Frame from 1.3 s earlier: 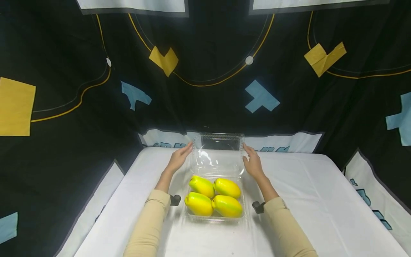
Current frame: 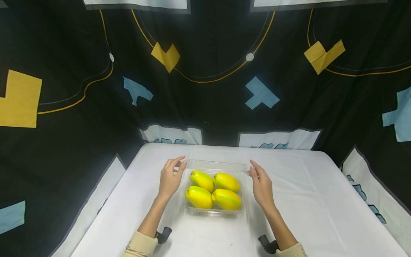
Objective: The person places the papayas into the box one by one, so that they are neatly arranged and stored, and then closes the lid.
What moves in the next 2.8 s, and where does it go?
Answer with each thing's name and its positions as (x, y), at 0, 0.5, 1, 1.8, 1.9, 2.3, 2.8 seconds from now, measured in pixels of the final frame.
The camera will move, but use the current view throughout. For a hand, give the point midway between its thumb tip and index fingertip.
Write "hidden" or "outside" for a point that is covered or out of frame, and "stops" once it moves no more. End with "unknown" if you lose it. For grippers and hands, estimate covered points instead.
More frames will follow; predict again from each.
clear plastic clamshell box lid: (217, 175) (215, 186) (216, 188) stops
left hand: (181, 159) (179, 184) (179, 193) (181, 195) stops
right hand: (245, 164) (241, 188) (240, 196) stops

